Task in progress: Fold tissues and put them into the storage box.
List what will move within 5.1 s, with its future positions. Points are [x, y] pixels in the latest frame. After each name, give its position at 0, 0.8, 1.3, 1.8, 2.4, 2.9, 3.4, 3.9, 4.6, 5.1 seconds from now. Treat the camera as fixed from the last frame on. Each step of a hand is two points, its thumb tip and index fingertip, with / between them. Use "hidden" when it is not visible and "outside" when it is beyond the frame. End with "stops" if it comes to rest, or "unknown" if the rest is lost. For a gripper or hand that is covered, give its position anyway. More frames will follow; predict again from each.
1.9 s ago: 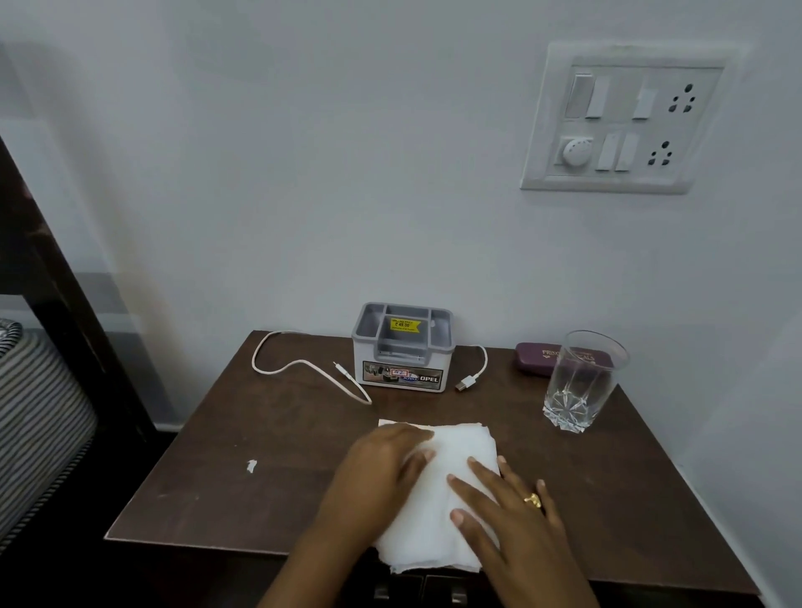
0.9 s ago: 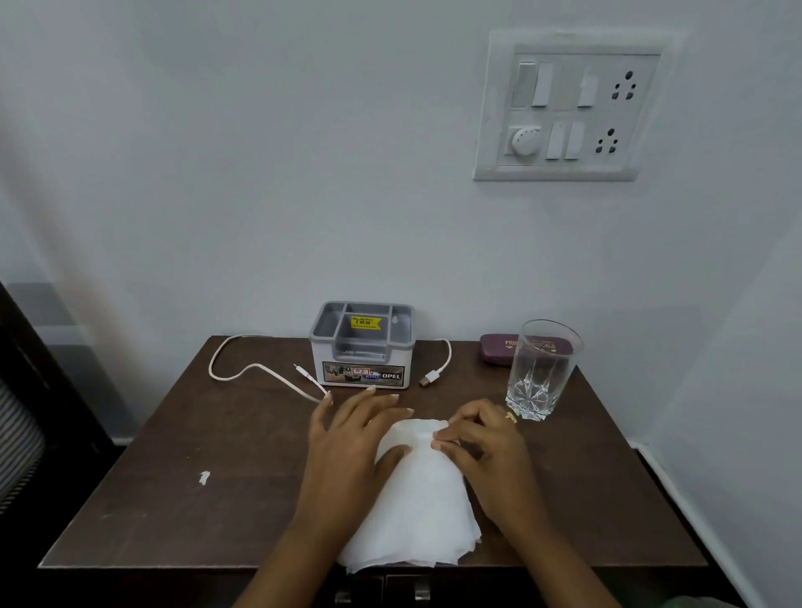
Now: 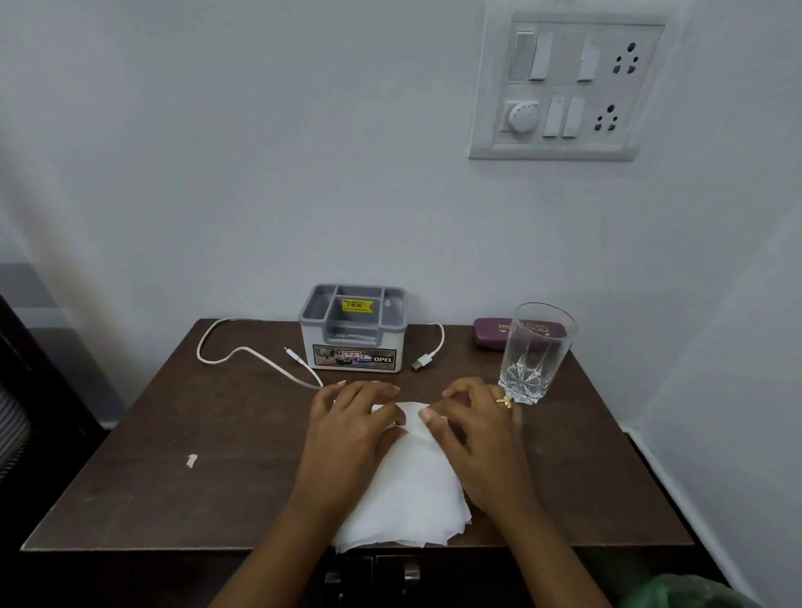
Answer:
white tissue bundle: [405, 479] [395, 457] [411, 432] [412, 454] [414, 406] [380, 231] [345, 257] [362, 265] [362, 276] [362, 276]
left hand: [398, 428]/[399, 424] [380, 420]/[359, 361] [373, 426]/[383, 421] [340, 417]/[376, 420] [393, 426]/[385, 394] [354, 220]/[356, 223] [339, 257]/[343, 250] [346, 271]/[345, 272] [349, 272]/[345, 275] [347, 366]/[353, 356]
right hand: [429, 408]/[426, 416] [425, 434]/[423, 416] [436, 431]/[425, 412] [463, 444]/[440, 451] [398, 410]/[411, 382] [364, 256]/[387, 208] [341, 285]/[350, 245] [356, 274]/[365, 247] [359, 279]/[365, 257] [433, 363]/[433, 352]

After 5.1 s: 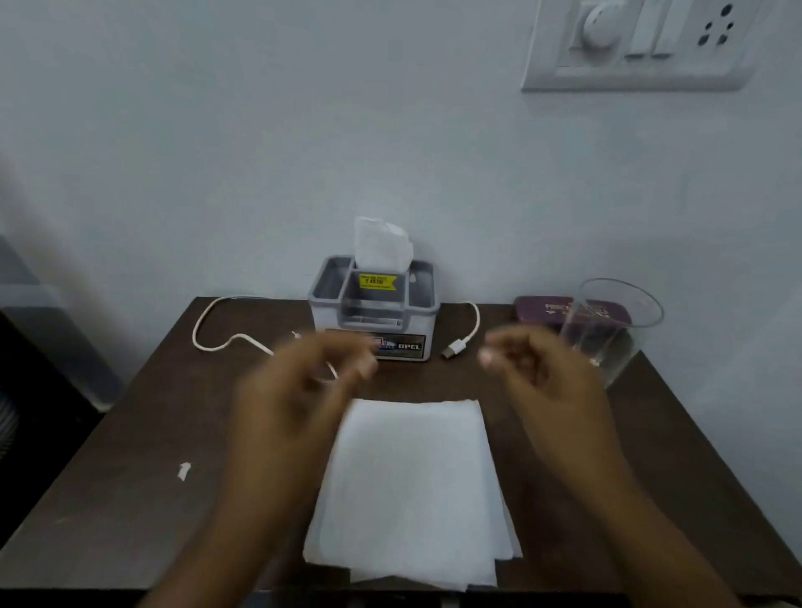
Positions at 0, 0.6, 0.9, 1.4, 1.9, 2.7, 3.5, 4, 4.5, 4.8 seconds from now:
white tissue bundle: [411, 486] [431, 475] [429, 471] [428, 472] [420, 456] [424, 435] [414, 439] stops
left hand: [371, 365]/[379, 352] [451, 448]/[456, 437] [450, 446]/[441, 439] [450, 446]/[442, 440] [356, 402]/[340, 378] [396, 407]/[401, 421] [361, 414]/[381, 419] stops
right hand: [480, 358]/[479, 344] [468, 425]/[475, 426] [473, 425]/[471, 428] [451, 437]/[469, 412] [471, 428]/[470, 409] [482, 404]/[463, 400] [403, 572]/[410, 559] [398, 550]/[401, 557] [422, 556]/[422, 562] [405, 583]/[415, 575]

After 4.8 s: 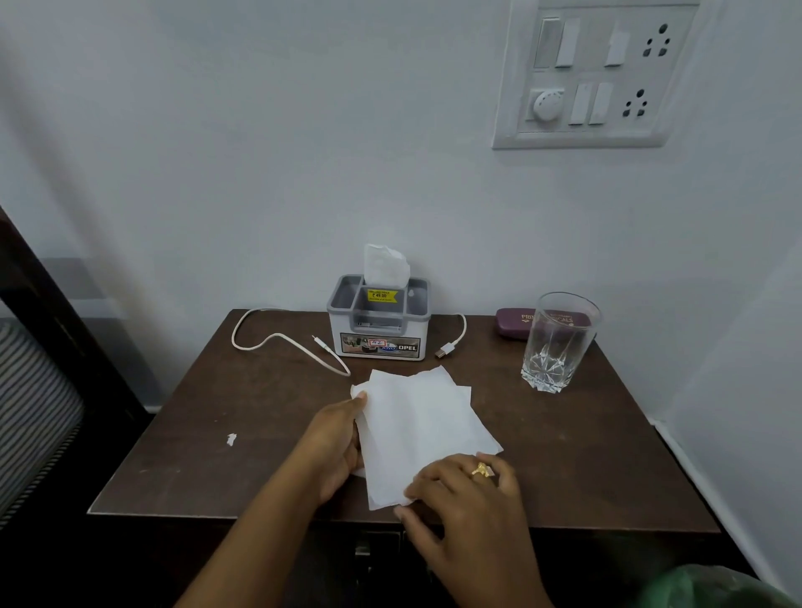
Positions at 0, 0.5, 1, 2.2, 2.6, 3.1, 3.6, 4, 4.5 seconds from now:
white tissue bundle: [415, 434] [415, 433] [414, 432] [419, 445] [417, 456] [441, 428] [415, 294] [378, 266] [379, 278]
left hand: [366, 397]/[382, 401] [368, 394]/[383, 397] [359, 378]/[387, 392] [382, 435]/[396, 424] [372, 408]/[388, 412] [408, 411]/[407, 387] [406, 292]/[400, 297] [375, 259]/[375, 253] [378, 281]/[367, 284]
right hand: [399, 511]/[407, 509] [419, 471]/[416, 483] [382, 497]/[381, 504] [461, 445]/[444, 433] [482, 450]/[454, 453] [482, 432]/[455, 404] [413, 303]/[438, 239] [387, 283]/[392, 239] [384, 294]/[384, 254]

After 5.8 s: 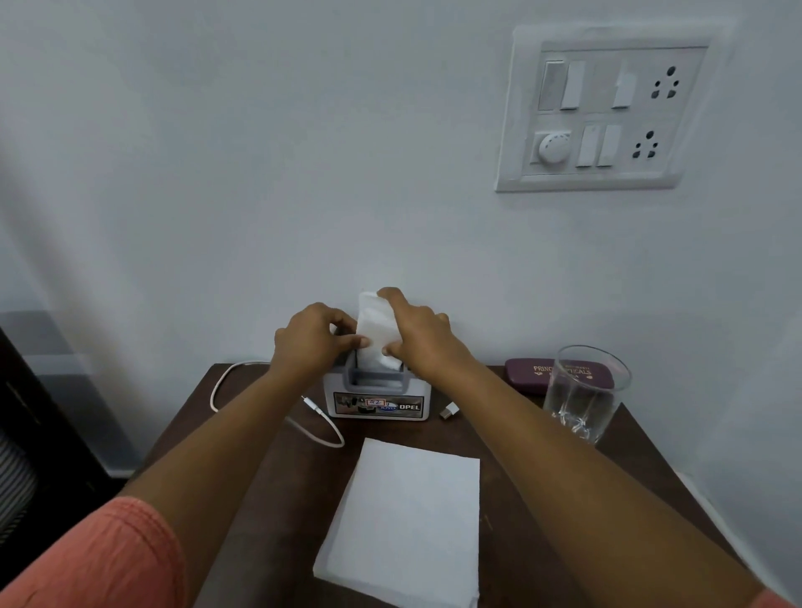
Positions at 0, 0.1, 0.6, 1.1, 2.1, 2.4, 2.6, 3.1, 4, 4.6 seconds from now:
white tissue bundle: [406, 520] [406, 520] [408, 522] [389, 506] [387, 515] [385, 518] [386, 523] [440, 505] [406, 559] [404, 564]
left hand: [370, 338]/[357, 332] [360, 332]/[347, 315] [371, 487]/[347, 473] [371, 491]/[365, 496] [354, 488]/[361, 502] [352, 481]/[360, 503] [361, 487]/[364, 505] [407, 473]/[423, 471] [338, 514]/[365, 509] [384, 573]/[380, 523]
right hand: [386, 342]/[382, 290] [392, 337]/[403, 283] [431, 562]/[430, 545] [467, 539]/[462, 523] [464, 581]/[460, 585] [458, 596]/[455, 595] outside [508, 494]/[441, 493] [494, 546]/[458, 560] [474, 529]/[466, 510]

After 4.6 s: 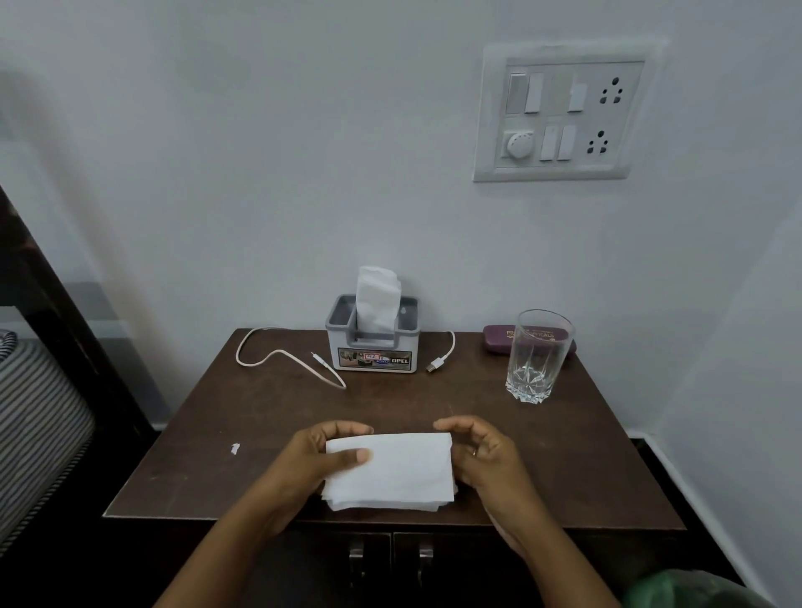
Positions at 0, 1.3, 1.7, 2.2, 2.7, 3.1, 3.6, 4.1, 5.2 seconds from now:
white tissue bundle: [391, 470] [365, 301] [369, 310] [367, 309] [371, 309] [367, 310] [373, 315] [368, 316] [379, 316]
left hand: [373, 460]/[372, 437] [358, 297]/[354, 299] [366, 300]/[360, 301] [367, 302]/[356, 312] [367, 292]/[350, 313] [359, 298]/[355, 299] [367, 294]/[356, 302] [366, 311]/[360, 305] [377, 310]/[360, 309]
right hand: [443, 442]/[436, 426] [378, 313]/[380, 285] [380, 322]/[379, 276] [374, 322]/[380, 272] [369, 325]/[381, 262] [371, 326]/[379, 264] [379, 319]/[385, 260] [381, 338]/[369, 266] [375, 328]/[390, 263]

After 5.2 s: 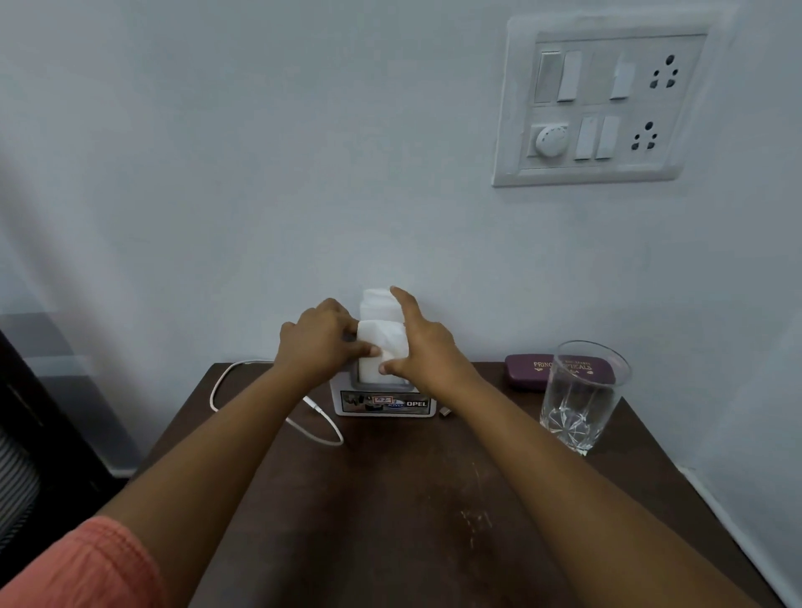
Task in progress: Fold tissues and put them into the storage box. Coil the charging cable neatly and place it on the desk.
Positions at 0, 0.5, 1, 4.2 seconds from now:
left hand: [380, 343]/[359, 341] [376, 328]/[360, 327] [398, 375]/[394, 327] unknown
right hand: [378, 365]/[394, 285] [385, 352]/[406, 275] [388, 372]/[411, 295] unknown

